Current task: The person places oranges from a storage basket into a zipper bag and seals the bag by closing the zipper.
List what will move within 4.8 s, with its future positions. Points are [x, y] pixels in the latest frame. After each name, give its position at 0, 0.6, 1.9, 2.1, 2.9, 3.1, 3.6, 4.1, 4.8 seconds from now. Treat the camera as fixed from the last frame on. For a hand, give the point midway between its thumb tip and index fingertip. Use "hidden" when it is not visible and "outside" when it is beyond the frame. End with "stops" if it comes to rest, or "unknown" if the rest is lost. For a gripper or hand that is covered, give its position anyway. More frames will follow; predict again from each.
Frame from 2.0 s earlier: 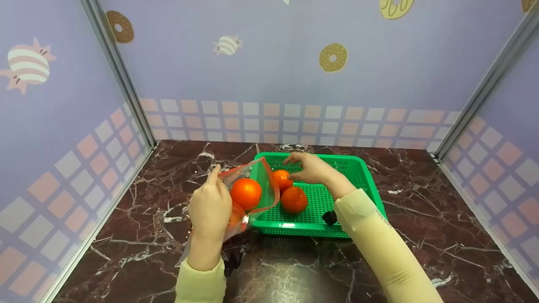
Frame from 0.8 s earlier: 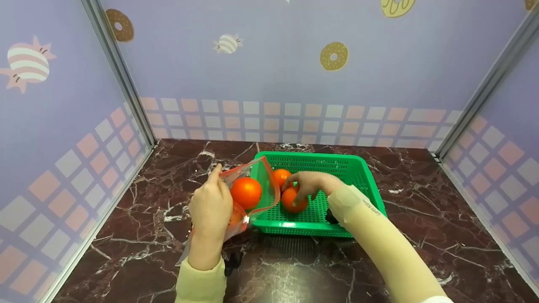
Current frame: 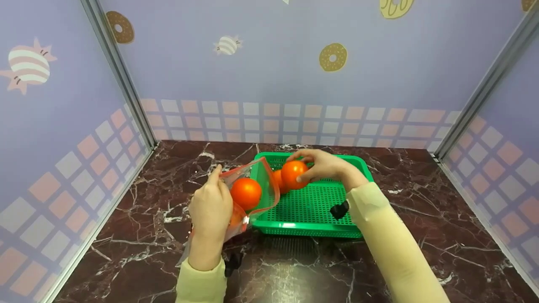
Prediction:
orange: [295, 174] [275, 174] [240, 191] [233, 203] [228, 208] stops
right hand: [289, 169] [272, 168] [269, 188] [270, 203] [268, 179] [268, 179] [275, 163] [275, 172] [273, 177]

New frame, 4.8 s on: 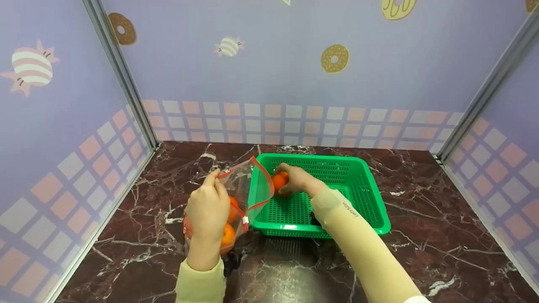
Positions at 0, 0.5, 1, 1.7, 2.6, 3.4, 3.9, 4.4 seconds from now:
clear zipper bag with red seal: [236, 202] [237, 202] [236, 202] [234, 205] [232, 207] [219, 194] [217, 193] [219, 199]
orange: [281, 182] [283, 172] [282, 152] [247, 192] [233, 212] [219, 201] [216, 193] [213, 193]
left hand: [215, 171] [215, 170] [215, 170] [216, 171] [217, 171] [217, 186] [203, 176] [193, 175]
right hand: [275, 179] [278, 166] [278, 146] [241, 187] [242, 217] [218, 186] [209, 170] [228, 154]

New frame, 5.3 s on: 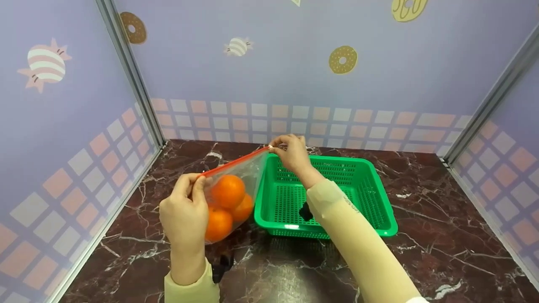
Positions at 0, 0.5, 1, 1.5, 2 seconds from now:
clear zipper bag with red seal: [230, 194] [229, 193] [230, 190] [206, 186] [220, 183]
orange: [227, 192] [226, 190] [237, 201] [206, 181] [223, 174]
left hand: [200, 173] [200, 173] [225, 174] [229, 168] [226, 193]
right hand: [267, 146] [251, 166] [224, 202] [232, 188] [252, 159]

